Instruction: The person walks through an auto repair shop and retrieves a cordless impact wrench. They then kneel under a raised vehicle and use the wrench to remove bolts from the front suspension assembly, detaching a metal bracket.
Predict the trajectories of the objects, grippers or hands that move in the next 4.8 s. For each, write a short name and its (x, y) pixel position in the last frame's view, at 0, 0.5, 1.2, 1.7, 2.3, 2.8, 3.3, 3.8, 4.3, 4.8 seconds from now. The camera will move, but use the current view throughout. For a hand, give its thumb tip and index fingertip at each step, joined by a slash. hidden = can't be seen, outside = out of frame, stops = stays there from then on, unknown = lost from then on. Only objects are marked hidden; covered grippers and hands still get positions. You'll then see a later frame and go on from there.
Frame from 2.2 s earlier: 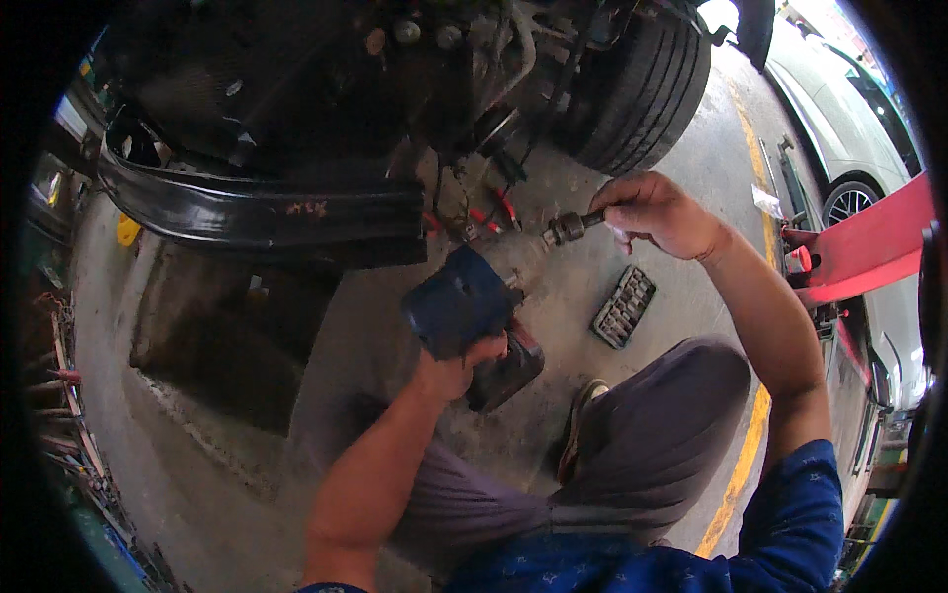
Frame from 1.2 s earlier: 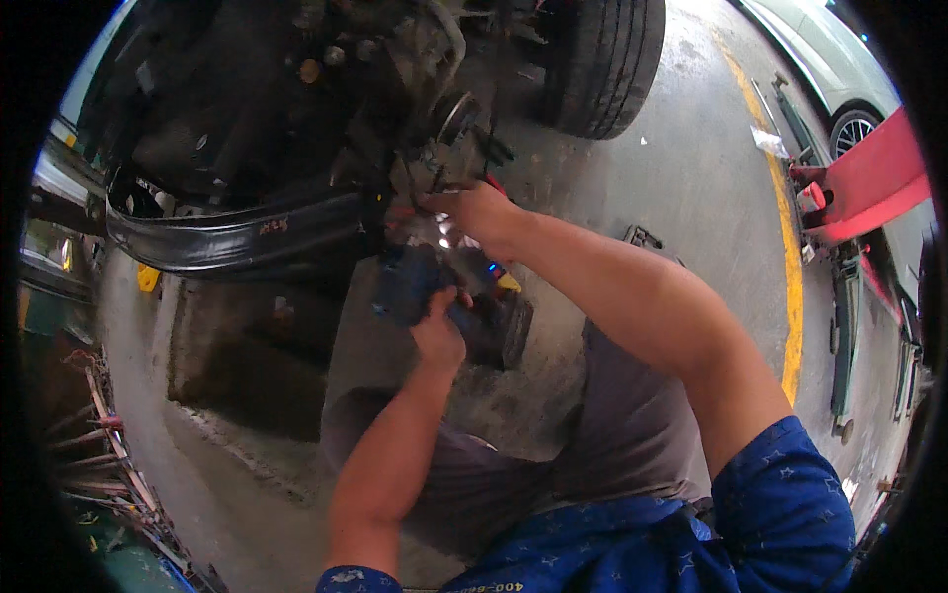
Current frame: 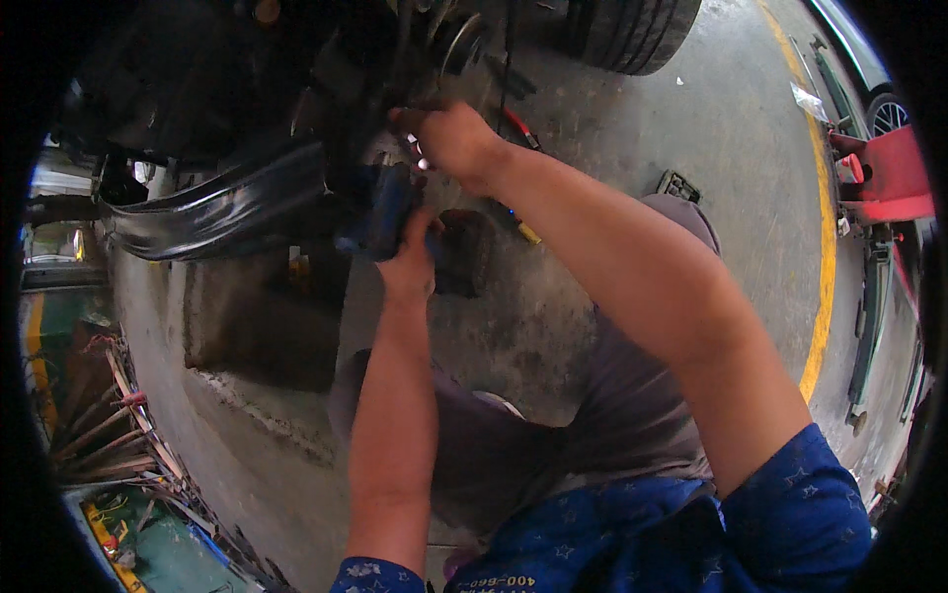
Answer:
blue cordless impact wrench: (385, 211) (364, 219) (504, 291) (508, 317) (504, 308) (506, 289) (498, 269) (513, 190) (463, 208) (449, 216)
metal socket bit: (400, 130) (385, 140) (729, 165) (669, 218) (659, 223) (659, 223) (659, 223) hidden hidden hidden
metal socket bit: hidden hidden hidden hidden hidden (669, 203) (712, 160) (625, 86) (513, 116) (509, 128)
left hand: (420, 213)/(418, 200) (406, 216)/(399, 196) (552, 323)/(550, 283) (534, 341)/(541, 326) (533, 329)/(538, 325) (538, 310)/(547, 312) (538, 292)/(546, 290) (540, 234)/(549, 231) (496, 249)/(503, 244) (488, 252)/(494, 221)
right hand: (383, 127)/(390, 137) (381, 127)/(385, 135) (721, 150)/(720, 168) (669, 219)/(673, 219) (708, 231)/(709, 229) (675, 219)/(676, 213) (735, 157)/(726, 157) (631, 49)/(626, 65) (541, 66)/(529, 84) (525, 77)/(516, 87)

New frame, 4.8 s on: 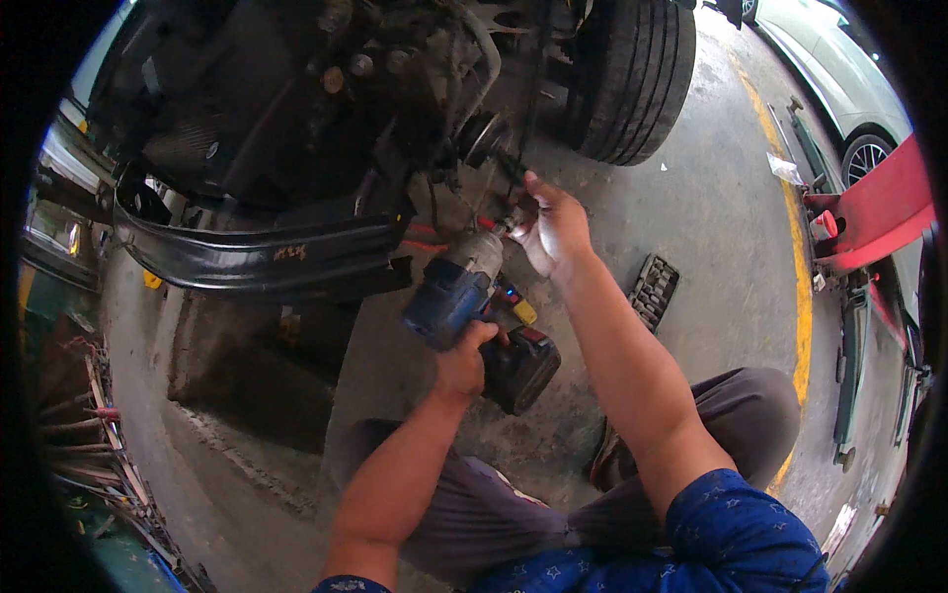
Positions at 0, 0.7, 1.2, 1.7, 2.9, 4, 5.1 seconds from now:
blue cordless impact wrench: (452, 294) (408, 298) (407, 289) (404, 280) (511, 329) (502, 317) (494, 299)
metal socket bit: (511, 219) (424, 230) (420, 221) (423, 207) (652, 283) hidden hidden
metal socket bit: hidden hidden hidden hidden hidden (656, 288) (634, 253)
left hand: (484, 329)/(491, 301) (446, 303)/(451, 297) (439, 301)/(440, 295) (442, 301)/(446, 297) (535, 360)/(542, 365) (538, 343)/(532, 316) (525, 324)/(526, 306)
right hand: (528, 173)/(520, 182) (425, 203)/(421, 217) (423, 201)/(420, 219) (423, 197)/(420, 205) (646, 275)/(649, 290) (660, 307)/(664, 298) (646, 257)/(647, 252)

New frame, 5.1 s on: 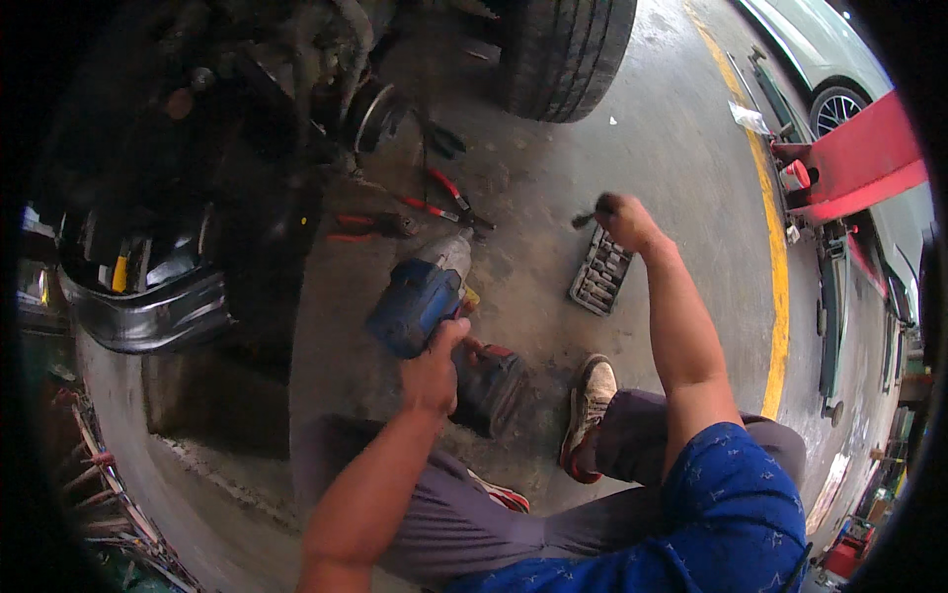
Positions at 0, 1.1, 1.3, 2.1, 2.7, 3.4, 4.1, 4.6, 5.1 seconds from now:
blue cordless impact wrench: (419, 299) (331, 335) (309, 328) (306, 301) (302, 295) (301, 298) (299, 298) (293, 307) (298, 317)
metal socket bit: (587, 218) (386, 233) (325, 235) (313, 218) (314, 212) (312, 214) (312, 215) (306, 223) (309, 233)
left hand: (457, 325)/(458, 301) (383, 349)/(379, 307) (359, 337)/(359, 300) (346, 309)/(342, 281) (340, 305)/(340, 283) (338, 292)/(324, 282) (347, 299)/(324, 278) (340, 305)/(324, 282) (345, 318)/(323, 291)
right hand: (600, 222)/(601, 216) (383, 194)/(385, 205) (329, 224)/(326, 225) (307, 212)/(319, 223) (308, 202)/(309, 212) (308, 203)/(310, 220) (311, 202)/(306, 223) (311, 196)/(311, 206) (314, 199)/(310, 208)

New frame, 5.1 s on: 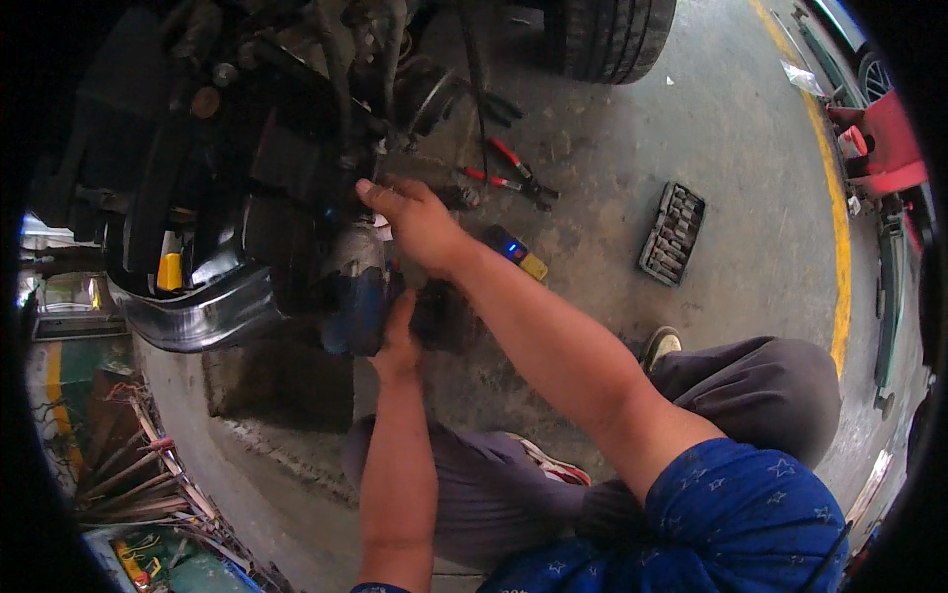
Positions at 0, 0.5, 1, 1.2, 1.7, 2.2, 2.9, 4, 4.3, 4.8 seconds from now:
blue cordless impact wrench: (358, 296) (376, 337) (428, 319) (420, 322) (400, 337) (458, 287) stops
metal socket bit: (364, 211) (402, 239) (459, 282) (455, 282) (439, 301) hidden hidden hidden hidden hidden
round black pump with metal rim: (430, 98) (430, 98) (430, 98) (430, 98) (427, 128) (450, 116) (447, 118) (457, 105) (451, 110) (450, 117)
metal bracket with wiring: hidden hidden hidden hidden (437, 202) (446, 180) (465, 189) (406, 161) (398, 158) (390, 169)
bent grey rubber hose: (396, 30) (396, 30) (396, 30) (396, 30) (396, 30) (396, 30) (396, 30) (396, 30) (396, 30) outside
left hand: (408, 294)/(384, 268) (425, 334)/(405, 309) (458, 326)/(448, 321) (448, 329)/(443, 331) (426, 329)/(422, 334) (465, 181)/(455, 176) (509, 183)/(490, 172) (408, 192)/(349, 185) (408, 159)/(332, 153) (407, 174)/(346, 148)
right hand: (366, 177)/(365, 186) (449, 182)/(437, 183) (516, 298)/(522, 293) (487, 160)/(482, 161) (422, 112)/(442, 117) (457, 106)/(463, 89) (452, 104)/(449, 92) (462, 97)/(457, 85) (465, 130)/(468, 123) (333, 61)/(353, 69)

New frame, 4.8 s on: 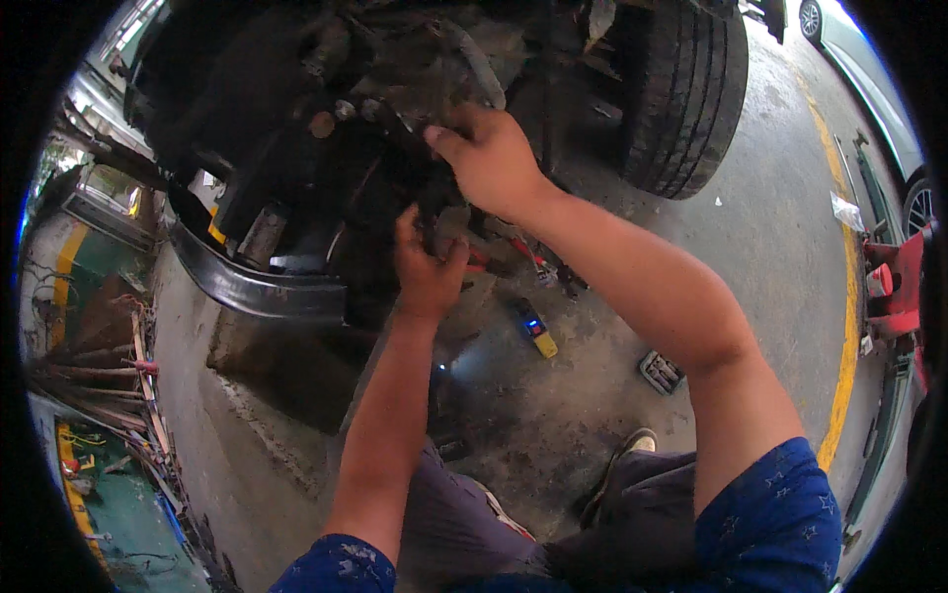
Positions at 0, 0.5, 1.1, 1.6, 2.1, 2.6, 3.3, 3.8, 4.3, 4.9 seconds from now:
metal bracket with wiring: (449, 230) (473, 237) (458, 230) hidden hidden hidden hidden (460, 252) (460, 246) (493, 250)
bent grey rubber hose: (490, 89) (491, 95) (490, 108) (503, 119) (491, 109) stops
left hand: (462, 239)/(419, 200) (498, 264)/(459, 219) (475, 250)/(455, 230) (407, 378)/(402, 336) (289, 256)/(292, 213) (303, 263)/(295, 221) (298, 261)/(296, 225) (300, 262)/(297, 221) (305, 279)/(296, 237) (310, 276)/(300, 238)
right hand: (431, 134)/(445, 142) (470, 149)/(479, 147) (465, 161)/(482, 158) (475, 206)/(475, 192) (441, 169)/(424, 167) (440, 149)/(425, 161) (462, 165)/(447, 178) (414, 242)/(416, 260) (454, 252)/(450, 254) (484, 238)/(503, 226)

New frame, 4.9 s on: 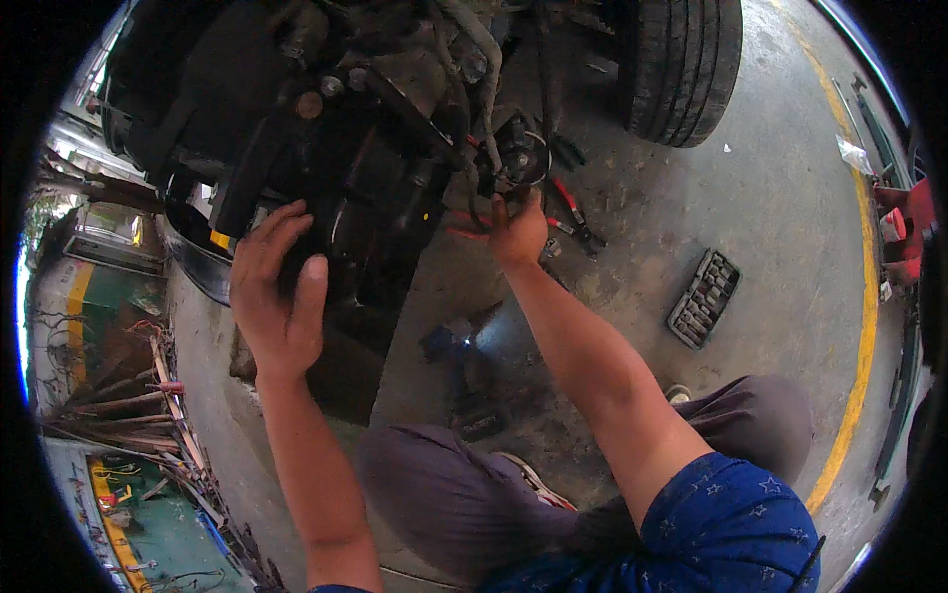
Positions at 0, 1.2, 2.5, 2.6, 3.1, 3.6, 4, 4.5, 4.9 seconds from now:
round black pump with metal rim: (518, 160) (519, 170) (514, 175) (517, 168) (505, 177) (500, 181) (496, 179) (530, 159) (581, 99)
left hand: (317, 255)/(302, 217) (474, 193)/(491, 194) (521, 205)/(500, 197) (528, 202)/(509, 196) (527, 202)/(505, 195) (495, 189)/(491, 187) (474, 182)/(479, 184) (472, 154)/(467, 165) (511, 176)/(495, 165)
right hand: (497, 200)/(515, 186) (537, 213)/(536, 201) (549, 207)/(550, 219) (557, 199)/(565, 207) (512, 168)/(522, 166) (511, 177)/(520, 174) (506, 180)/(514, 177) (528, 127)/(537, 129) (566, 98)/(606, 69)

